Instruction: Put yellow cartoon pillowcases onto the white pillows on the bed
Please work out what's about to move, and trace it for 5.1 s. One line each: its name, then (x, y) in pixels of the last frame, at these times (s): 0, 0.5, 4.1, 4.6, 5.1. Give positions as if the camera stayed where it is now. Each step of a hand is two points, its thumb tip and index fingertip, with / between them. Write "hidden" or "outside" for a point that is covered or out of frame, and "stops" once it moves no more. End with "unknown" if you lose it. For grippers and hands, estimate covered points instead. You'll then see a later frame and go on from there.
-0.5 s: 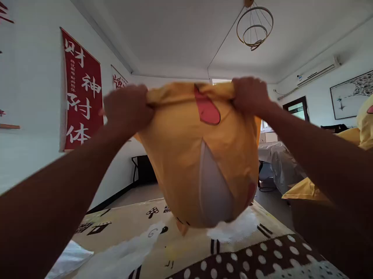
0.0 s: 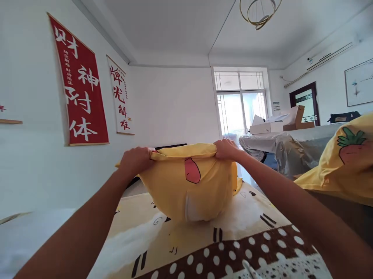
yellow cartoon pillowcase: (189, 180) (182, 134) (175, 214) (178, 227) (180, 257)
white pillow: (197, 209) (205, 167) (179, 243) (179, 195) (176, 217)
left hand: (151, 162)/(153, 160) (136, 119)/(131, 111) unknown
right hand: (218, 154)/(216, 152) (229, 99)/(224, 94) (245, 186)/(242, 186) (228, 173)/(232, 174) (227, 189)/(230, 194)

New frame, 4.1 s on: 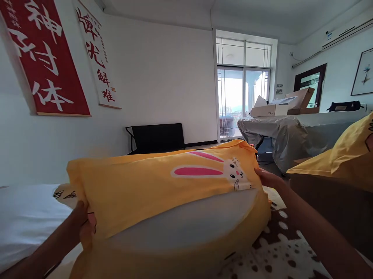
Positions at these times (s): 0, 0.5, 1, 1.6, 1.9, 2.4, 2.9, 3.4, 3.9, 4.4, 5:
yellow cartoon pillowcase: (172, 194) (176, 207) (180, 239) (182, 248) (186, 228) (190, 229) (183, 218) (180, 205) (186, 206) (181, 210) (176, 212)
white pillow: (178, 223) (176, 175) (174, 199) (183, 200) (188, 187) (189, 185) (182, 178) (205, 205) (204, 217) (204, 225) (198, 236)
right hand: (253, 169)/(247, 168) (233, 154)/(236, 155) (232, 170)/(235, 176) (207, 203)/(214, 208) (210, 182)/(217, 186) (217, 182)/(218, 180) (223, 158)/(222, 161) (232, 171)/(232, 175) (242, 205)/(242, 208) (249, 190)/(257, 195) (261, 186)/(260, 184)

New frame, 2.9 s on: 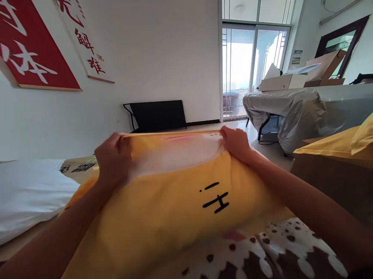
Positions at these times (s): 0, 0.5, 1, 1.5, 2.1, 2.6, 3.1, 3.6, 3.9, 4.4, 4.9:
yellow cartoon pillowcase: (178, 198) (172, 185) (182, 186) (174, 191) (169, 193) (158, 218) (177, 236) (180, 227) (183, 225) (184, 221) (181, 177)
white pillow: (175, 157) (201, 185) (201, 196) (199, 207) (193, 216) (167, 158) (178, 185) (186, 178) (188, 177) (181, 185) (181, 184)
left hand: (129, 142)/(132, 145) (169, 186)/(159, 184) (167, 186)/(168, 190) (152, 208)/(158, 210) (98, 241)/(111, 238) (26, 165)/outside (124, 204)/(131, 198) (156, 190)/(154, 197) (155, 186)/(155, 189) (133, 195)/(134, 201) (230, 186)/(229, 184)
right hand: (223, 136)/(222, 139) (233, 150)/(233, 154) (242, 185)/(242, 187) (251, 171)/(260, 177) (265, 166)/(264, 164) (260, 130)/(254, 127) (230, 179)/(223, 173) (225, 170)/(228, 177) (225, 174)/(233, 180) (228, 174)/(221, 166) (232, 157)/(228, 157)

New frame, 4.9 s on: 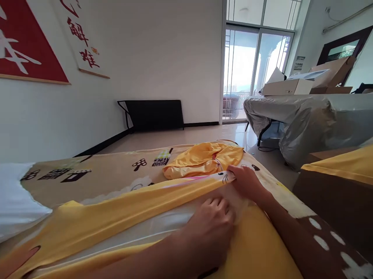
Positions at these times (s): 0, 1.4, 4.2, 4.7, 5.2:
yellow cartoon pillowcase: (163, 205) (188, 198) (217, 247) (196, 198) (184, 199)
white pillow: (157, 226) (170, 227) hidden (212, 243) (208, 249)
left hand: (228, 232)/(227, 225) (253, 211)/(245, 217) unknown
right hand: (233, 178)/(227, 177) (241, 174)/(236, 171) (244, 173)/(237, 167) (245, 174)/(235, 167) (240, 174)/(234, 166)

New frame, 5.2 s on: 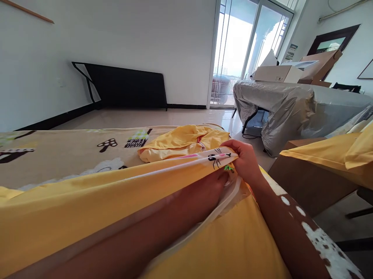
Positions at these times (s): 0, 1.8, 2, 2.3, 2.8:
white pillow: (184, 236) hidden hidden (143, 217) (147, 215)

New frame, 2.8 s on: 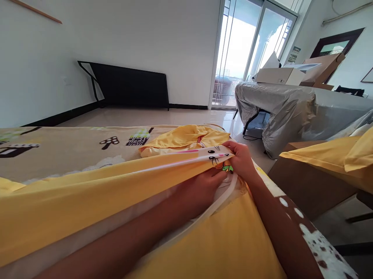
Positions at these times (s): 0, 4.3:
yellow cartoon pillowcase: (157, 182) (183, 239)
white pillow: (146, 211) (134, 225)
left hand: (219, 181)/(227, 179) (195, 182)/(198, 187)
right hand: (225, 159)/(217, 151) (225, 153)/(226, 154)

